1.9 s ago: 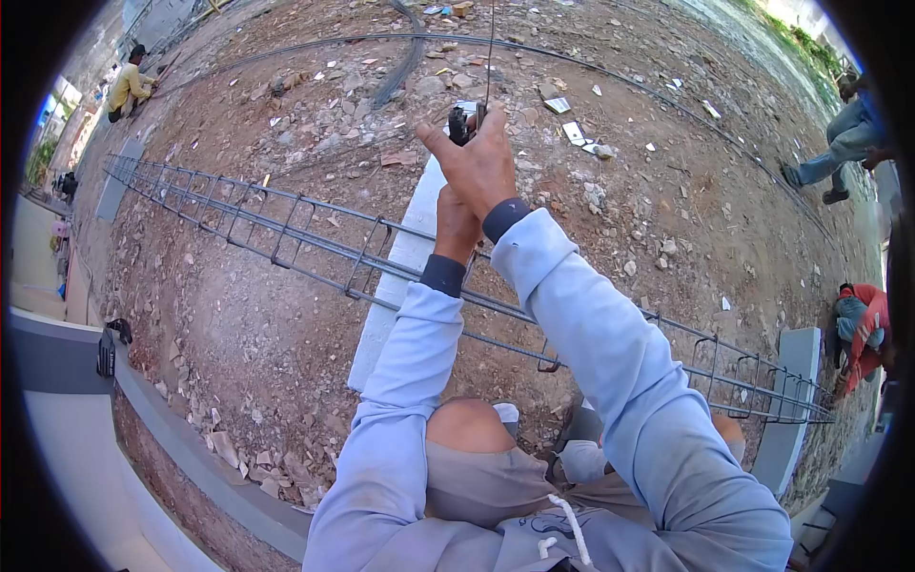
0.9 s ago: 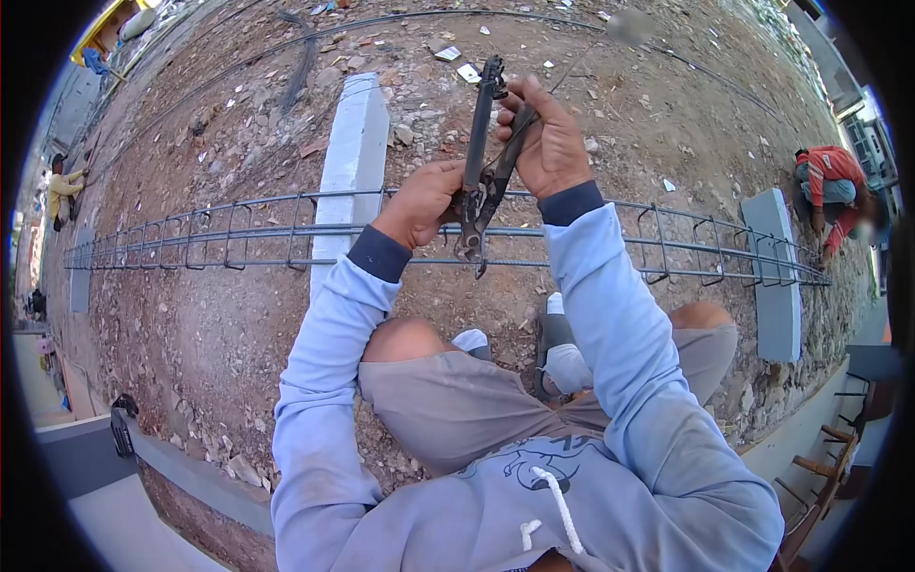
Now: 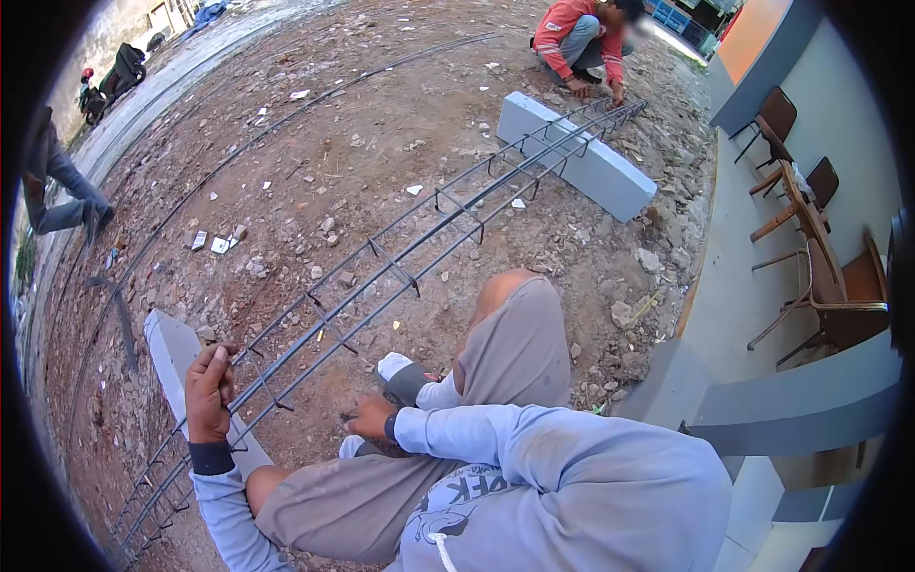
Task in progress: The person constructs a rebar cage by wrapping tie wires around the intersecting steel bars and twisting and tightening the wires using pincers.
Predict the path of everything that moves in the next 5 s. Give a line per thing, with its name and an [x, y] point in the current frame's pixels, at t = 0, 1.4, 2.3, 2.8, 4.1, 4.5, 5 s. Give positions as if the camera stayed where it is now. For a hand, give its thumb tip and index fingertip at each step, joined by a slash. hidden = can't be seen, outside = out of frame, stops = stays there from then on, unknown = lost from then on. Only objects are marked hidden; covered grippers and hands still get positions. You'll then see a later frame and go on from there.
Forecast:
dark steel pincers: [357, 420] [380, 444] hidden hidden hidden hidden hidden
thin tie wire: [265, 329] [308, 407] [296, 405] [287, 399] [285, 398] [289, 400] [287, 411]
left hand: [220, 350]/[233, 351] [275, 400]/[275, 409] [278, 401]/[274, 402] [279, 402]/[269, 387] [279, 402]/[279, 394] [280, 397]/[283, 400] [284, 414]/[270, 401]
right hand: [344, 419]/[350, 402] [341, 419]/[332, 413] [316, 413]/[305, 406] [288, 397]/[284, 397] [285, 402]/[294, 401] stops

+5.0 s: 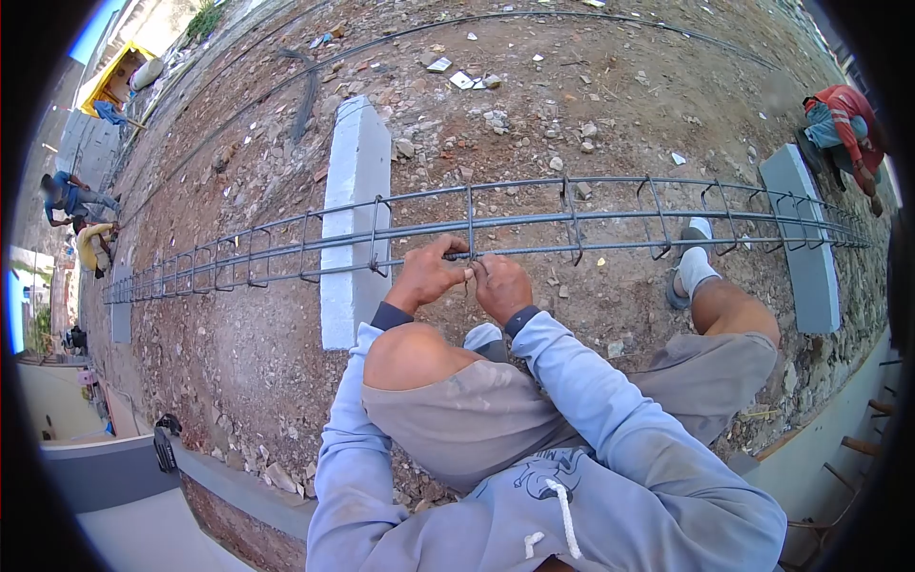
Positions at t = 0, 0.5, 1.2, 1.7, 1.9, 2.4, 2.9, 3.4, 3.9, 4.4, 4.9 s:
thin tie wire: [470, 272] [473, 264] [468, 252] [467, 254] [465, 258] [471, 258] [471, 258] [469, 258] [470, 257] [473, 261] [467, 269]
left hand: [469, 273]/[460, 251] [467, 269]/[458, 251] [462, 263]/[457, 251] [464, 265]/[471, 253] [465, 250]/[473, 252] [459, 246]/[464, 241] [462, 245]/[461, 241] [463, 240]/[462, 248] [458, 240]/[460, 242] [455, 277]/[472, 257] [451, 273]/[468, 256]
right hand: [474, 265]/[484, 269] [474, 264]/[485, 271] [470, 263]/[480, 261] [471, 266]/[479, 267] [473, 266]/[481, 269] [472, 263]/[486, 270] [472, 262]/[483, 268] [473, 265]/[483, 269] [471, 262]/[482, 267] [474, 262]/[482, 266] [473, 302]/[479, 300]

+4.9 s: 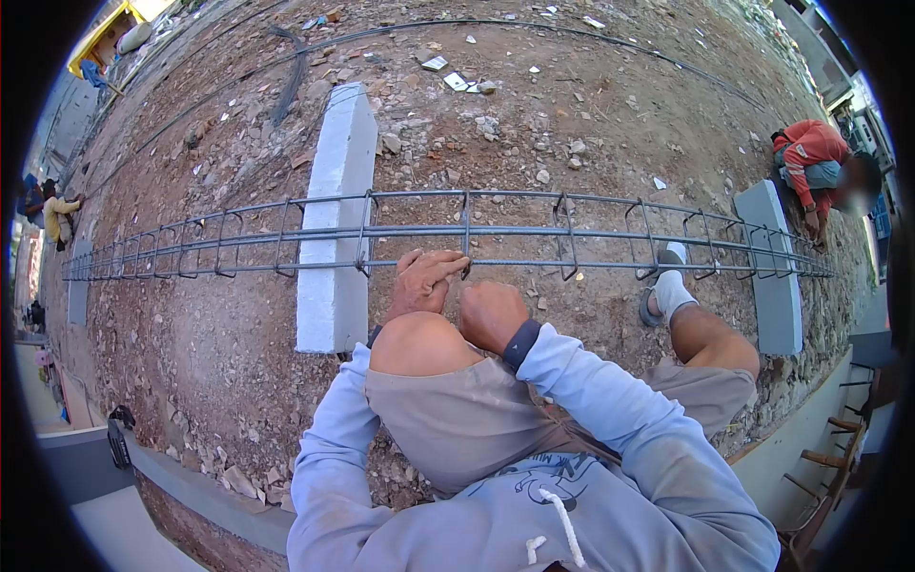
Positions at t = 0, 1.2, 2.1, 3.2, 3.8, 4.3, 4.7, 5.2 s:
dark steel pincers: hidden [513, 349] [636, 340] [510, 317] [504, 325] [499, 324] [507, 325] [507, 321]
left hand: [445, 279]/[464, 263] [452, 276]/[470, 263] [464, 278]/[493, 284] [467, 283]/[473, 299] [464, 283]/[472, 301] [462, 281]/[471, 302] [463, 281]/[474, 289] [465, 282]/[477, 289]
right hand: [469, 311]/[474, 309] [520, 349]/[509, 339] [638, 357]/[651, 351] [519, 355]/[508, 298] [501, 346]/[492, 304] [498, 337]/[489, 306] [512, 348]/[502, 313] [503, 342]/[504, 302]

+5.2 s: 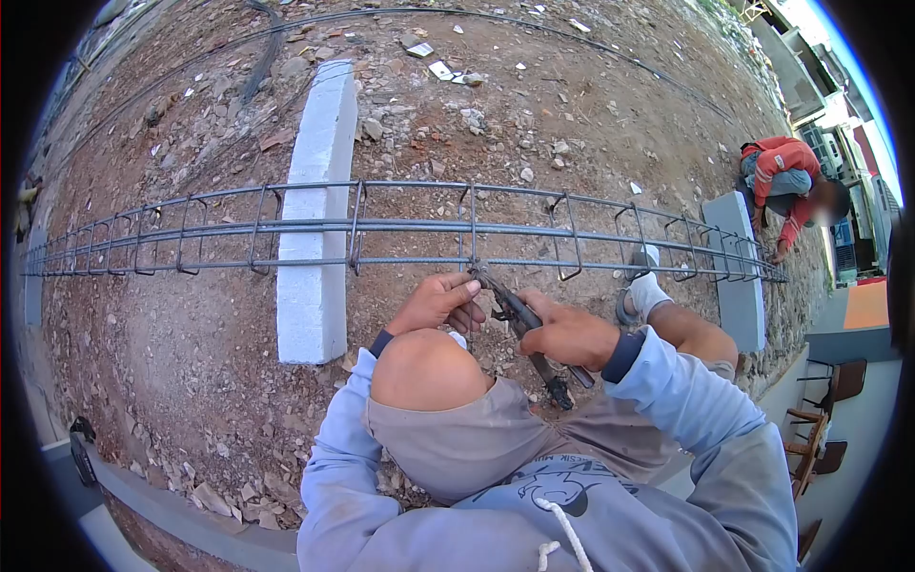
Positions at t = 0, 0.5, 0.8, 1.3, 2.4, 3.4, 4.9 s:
dark steel pincers: [525, 326] [507, 340] [517, 341] [521, 346] [544, 347] [530, 351] [533, 349]
thin tie wire: [473, 275] [477, 318] [492, 322] hidden [575, 394] hidden hidden
left hand: [475, 284]/[482, 291] [451, 290]/[451, 284] [412, 303]/[449, 247] [495, 327]/[524, 314] [531, 338]/[582, 316] [512, 347]/[561, 323] [502, 344]/[552, 319]
right hand: [524, 348]/[518, 305] [502, 349]/[497, 325] [517, 340]/[496, 328] [524, 348]/[508, 346] [558, 368]/[537, 374] [537, 388]/[534, 383] [542, 379]/[555, 353]

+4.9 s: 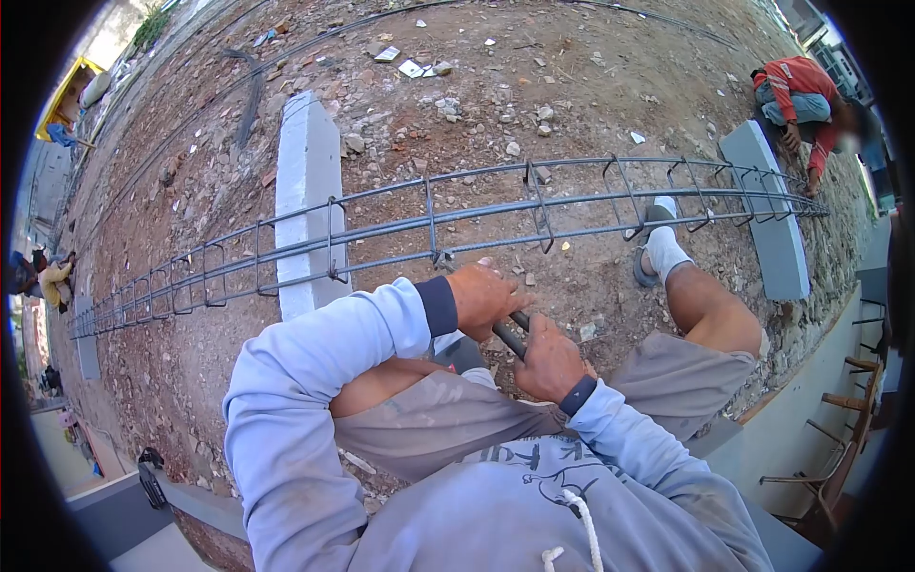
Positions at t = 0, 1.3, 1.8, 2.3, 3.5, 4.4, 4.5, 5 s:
dark steel pincers: [510, 330] [505, 326] [498, 336] [499, 334] [519, 323] [521, 318] [523, 320] [551, 310]
thin tie wire: hidden [536, 383] [517, 393] [530, 388] [551, 385] hidden hidden hidden
left hand: [476, 328]/[530, 296] [478, 319]/[526, 293] [461, 331]/[526, 302] [471, 328]/[540, 304] [488, 314]/[510, 304] [491, 311]/[491, 301] [490, 313]/[489, 303] [503, 317]/[514, 290]
right hand: [523, 360]/[535, 332] [503, 348]/[507, 364] [493, 354]/[484, 373] [502, 351]/[506, 360] [513, 345]/[518, 337] [510, 333]/[522, 326] [501, 333]/[516, 328] [541, 342]/[555, 348]

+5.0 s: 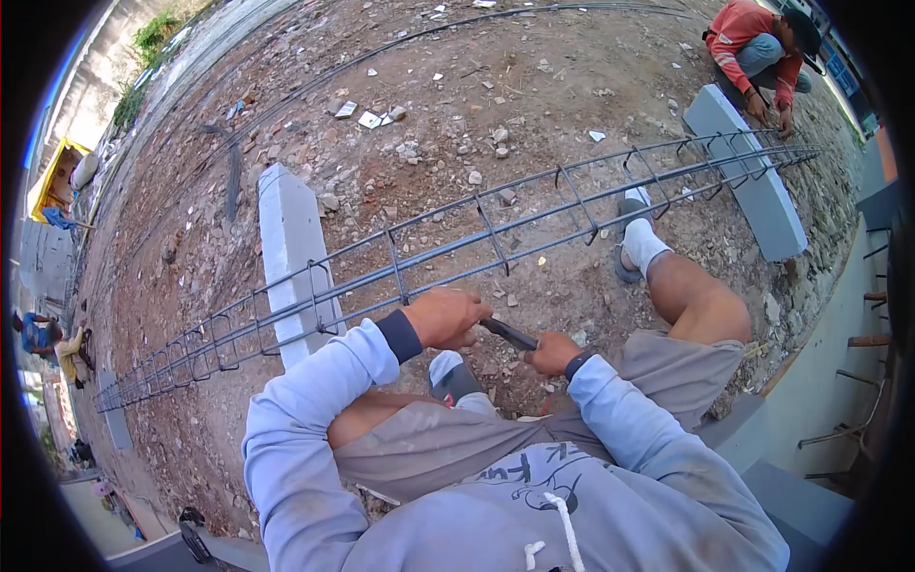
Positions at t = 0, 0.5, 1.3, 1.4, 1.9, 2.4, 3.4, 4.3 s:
dark steel pincers: [505, 332] [562, 328] [537, 320] [537, 320] [537, 320] [537, 320] [537, 320] hidden
thin tie wire: hidden [559, 318] [507, 290] [505, 291] [528, 291] [523, 275] [500, 258] [502, 261]
left hand: [473, 344]/[480, 317] [489, 241]/[472, 235] [507, 247]/[481, 251] [503, 242]/[478, 250] [503, 259]/[483, 264] [507, 258]/[483, 266] [503, 262]/[493, 244] [500, 260]/[496, 248]
right hand: [522, 359]/[539, 363] [562, 325]/[572, 327] [519, 313]/[528, 308] [518, 308]/[525, 305] [538, 302]/[542, 305] [532, 288]/[528, 289] [508, 263]/[501, 252] [506, 270]/[506, 267]

